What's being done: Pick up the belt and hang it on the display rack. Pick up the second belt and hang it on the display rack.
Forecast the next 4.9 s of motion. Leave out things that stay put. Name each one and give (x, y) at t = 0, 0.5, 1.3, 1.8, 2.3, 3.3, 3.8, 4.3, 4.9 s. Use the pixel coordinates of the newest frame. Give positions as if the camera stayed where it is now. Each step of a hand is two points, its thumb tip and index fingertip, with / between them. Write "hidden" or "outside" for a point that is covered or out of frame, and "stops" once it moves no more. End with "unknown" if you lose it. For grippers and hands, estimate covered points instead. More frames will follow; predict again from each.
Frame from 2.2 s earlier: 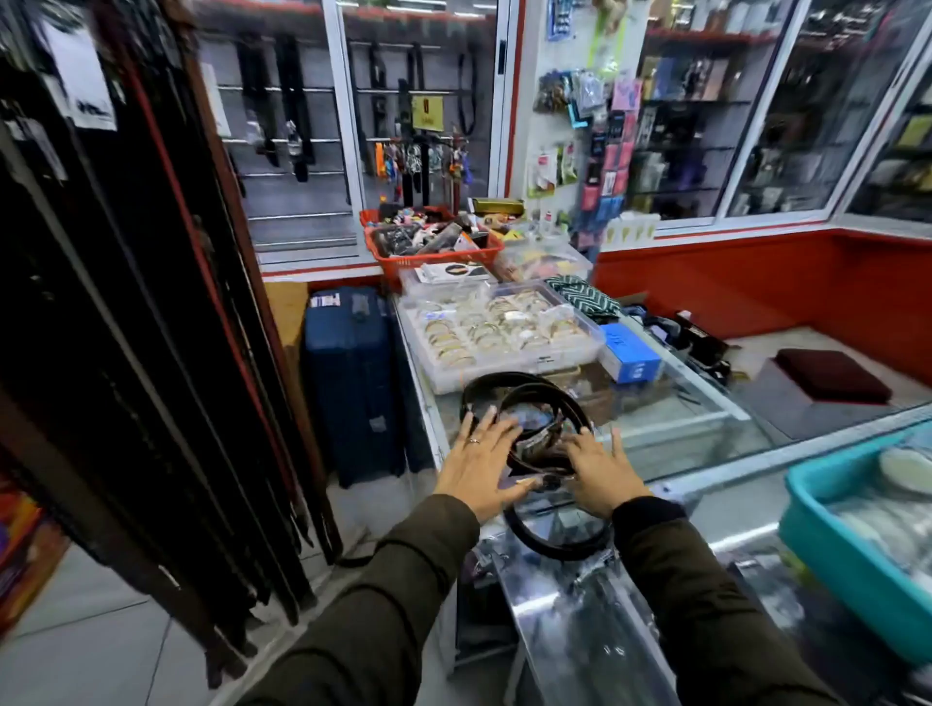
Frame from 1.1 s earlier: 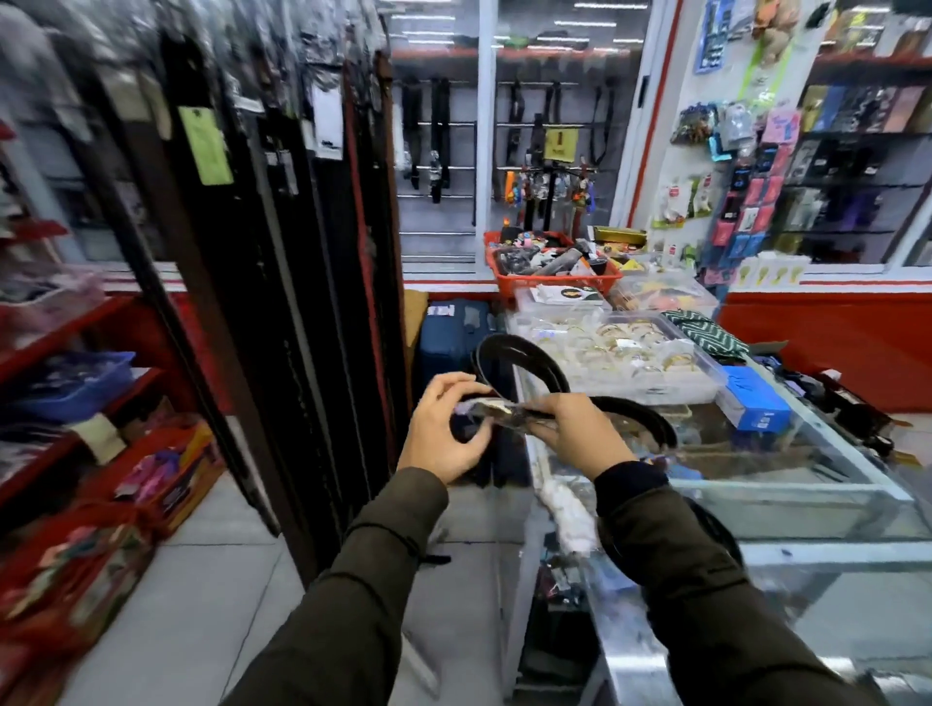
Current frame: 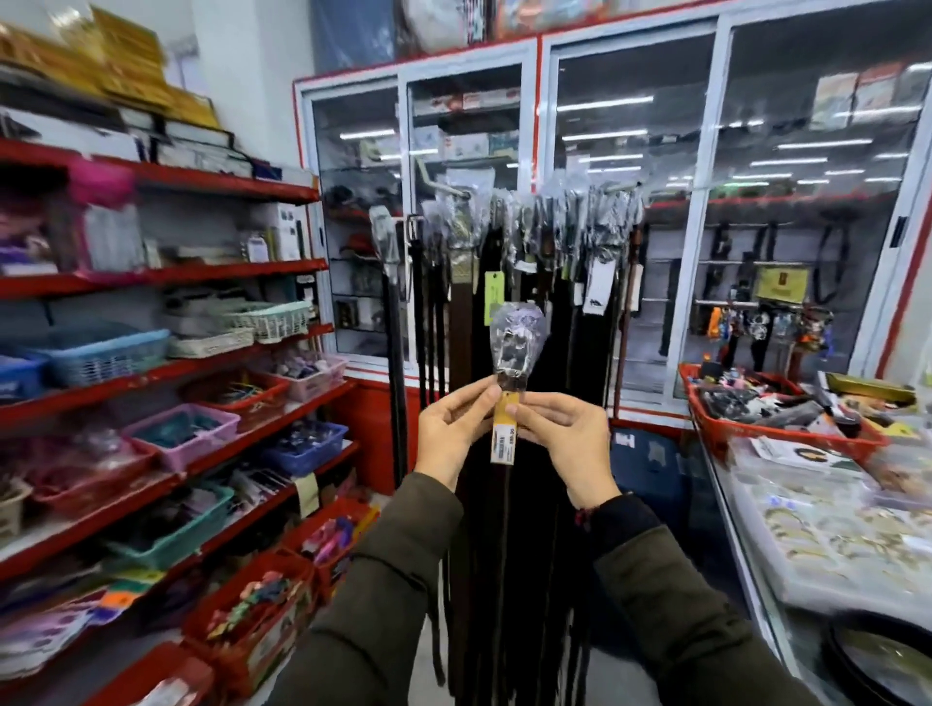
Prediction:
dark belt with yellow barcode tag: (499, 524) (446, 409) (444, 396) (445, 416) stops
left hand: (495, 393)/(496, 381) (425, 244)/(423, 237) (424, 228)/(427, 227) (444, 299)/(432, 265) (573, 445)/(564, 399) outside outside (730, 704)/(734, 682) (593, 588)/(590, 572)
right hand: (511, 408)/(514, 398) (445, 255)/(446, 245) (442, 238)/(443, 236) (494, 300)/(485, 282) (601, 440)/(607, 400) outside outside outside (620, 624)/(620, 604)

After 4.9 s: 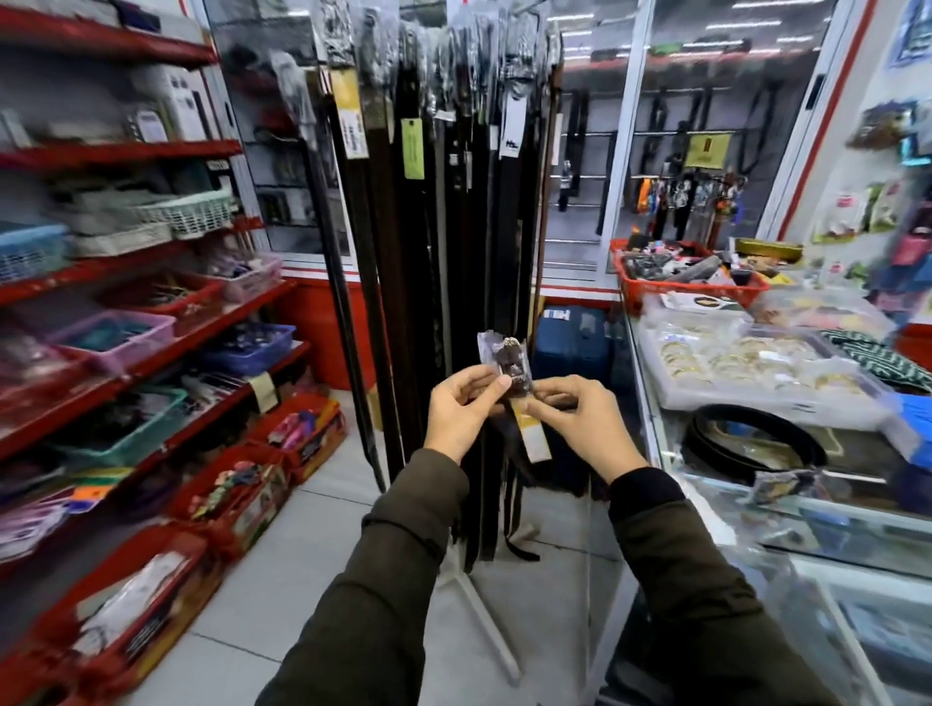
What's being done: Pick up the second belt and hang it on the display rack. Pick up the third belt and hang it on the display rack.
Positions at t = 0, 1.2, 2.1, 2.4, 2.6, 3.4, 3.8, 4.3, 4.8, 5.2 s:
dark belt with yellow-white tag: (513, 451) (373, 253) (358, 239) (359, 239) (367, 248) (380, 258) stops
black belt with wrapped buckle: (754, 444) (754, 444) (754, 444) (754, 444) (754, 444) (754, 444) (754, 444) (754, 444) (740, 448) (642, 421)
left hand: (503, 384)/(501, 373) (329, 55)/(328, 52) (315, 50)/(313, 50) (326, 65)/(331, 71) (331, 89)/(329, 81) (510, 267)/(502, 234) (614, 349)/(614, 319) (749, 472)/(733, 432) (726, 466)/(712, 460) (642, 421)/(634, 416)
right hand: (523, 404)/(523, 391) (356, 61)/(357, 52) (339, 53)/(339, 49) (348, 65)/(347, 63) (362, 91)/(357, 84) (542, 263)/(547, 233) (652, 362)/(660, 330) (780, 488)/(785, 447) (755, 478)/(750, 475) (655, 437)/(656, 435)

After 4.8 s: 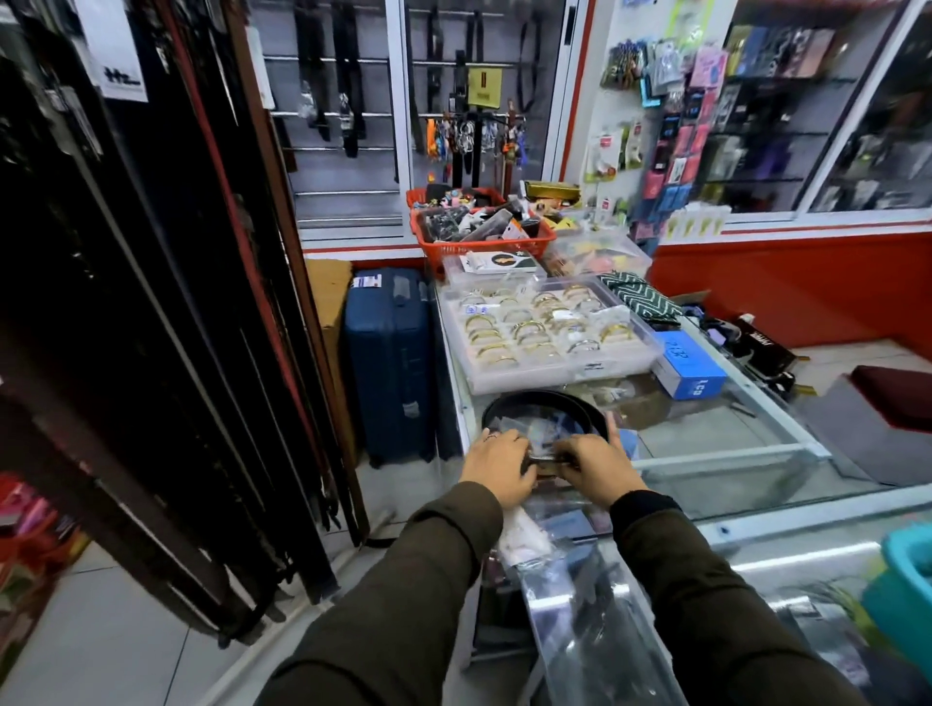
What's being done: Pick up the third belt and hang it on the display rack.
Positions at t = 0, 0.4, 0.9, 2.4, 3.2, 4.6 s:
black belt with wrapped buckle: (545, 429) (443, 437) (384, 460) (229, 181) (207, 182) (207, 182)
left hand: (533, 462)/(520, 455) (436, 451)/(429, 442) (329, 408)/(314, 403) outside outside outside
right hand: (560, 463)/(556, 458) (455, 462)/(457, 457) (345, 432)/(342, 418) outside outside outside

